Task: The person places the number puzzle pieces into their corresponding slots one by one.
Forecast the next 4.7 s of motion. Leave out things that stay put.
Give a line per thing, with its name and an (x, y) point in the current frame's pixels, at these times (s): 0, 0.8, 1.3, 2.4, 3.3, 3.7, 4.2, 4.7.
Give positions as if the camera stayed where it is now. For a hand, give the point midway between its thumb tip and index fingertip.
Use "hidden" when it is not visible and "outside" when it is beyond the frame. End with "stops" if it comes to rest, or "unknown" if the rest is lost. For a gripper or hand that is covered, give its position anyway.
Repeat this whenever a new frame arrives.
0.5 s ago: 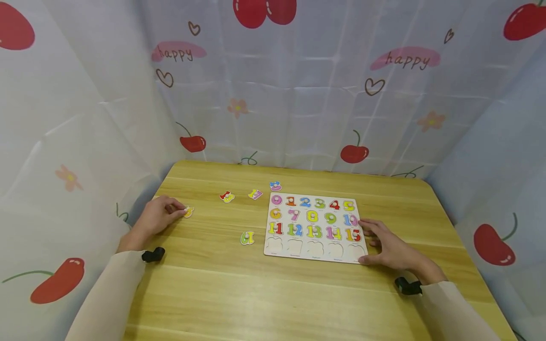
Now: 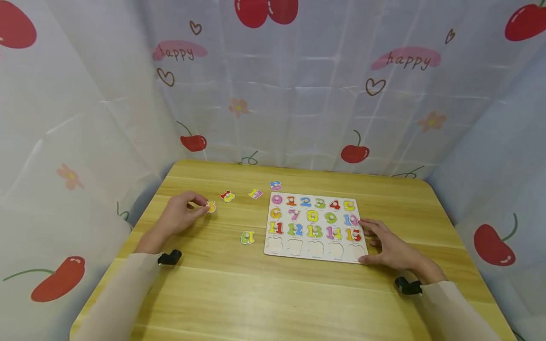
green and orange number 16 puzzle piece: (210, 207) (269, 233) (276, 245) stops
yellow and pink number 17 puzzle piece: (255, 194) (255, 194) (255, 194) (255, 194) (256, 194) (257, 198) (281, 225) (294, 245)
left hand: (210, 208) (269, 234) (277, 245) (262, 220) (261, 195) (262, 198) (286, 224) (300, 246)

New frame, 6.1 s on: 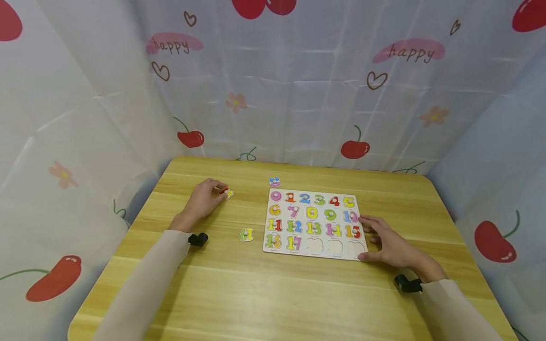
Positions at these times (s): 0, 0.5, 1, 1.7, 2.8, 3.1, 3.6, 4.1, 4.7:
red and yellow number 18 puzzle piece: (226, 192) (227, 194) (228, 196) (255, 202) (309, 240) (314, 244) stops
left hand: (229, 192) (228, 194) (229, 195) (256, 203) (311, 241) (314, 243) (318, 245) (309, 239) (264, 228)

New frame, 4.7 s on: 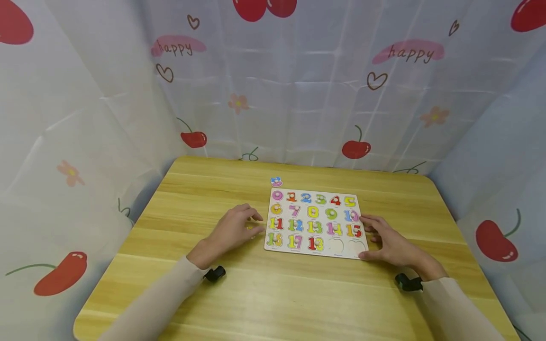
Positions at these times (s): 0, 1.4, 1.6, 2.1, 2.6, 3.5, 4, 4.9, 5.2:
yellow and green number 19 puzzle piece: hidden (250, 230) (250, 230) (269, 226) (309, 233) (336, 245) stops
left hand: (266, 227) (252, 231) (252, 231) (271, 227) (312, 237) (340, 247) (340, 245) (281, 186) (280, 181)

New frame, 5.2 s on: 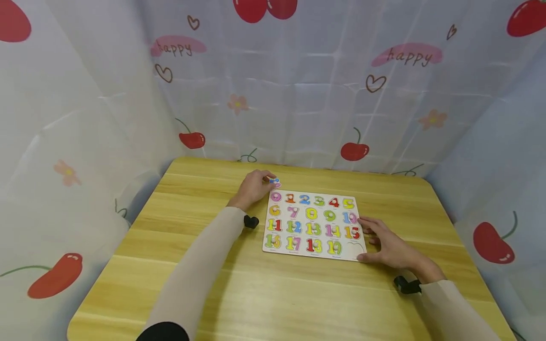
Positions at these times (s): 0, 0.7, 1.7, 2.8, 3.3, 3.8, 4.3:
blue and pink number 20 puzzle piece: (275, 182) (273, 182) (318, 219) (352, 248) stops
left hand: (278, 182) (276, 182) (322, 220) (359, 250) stops

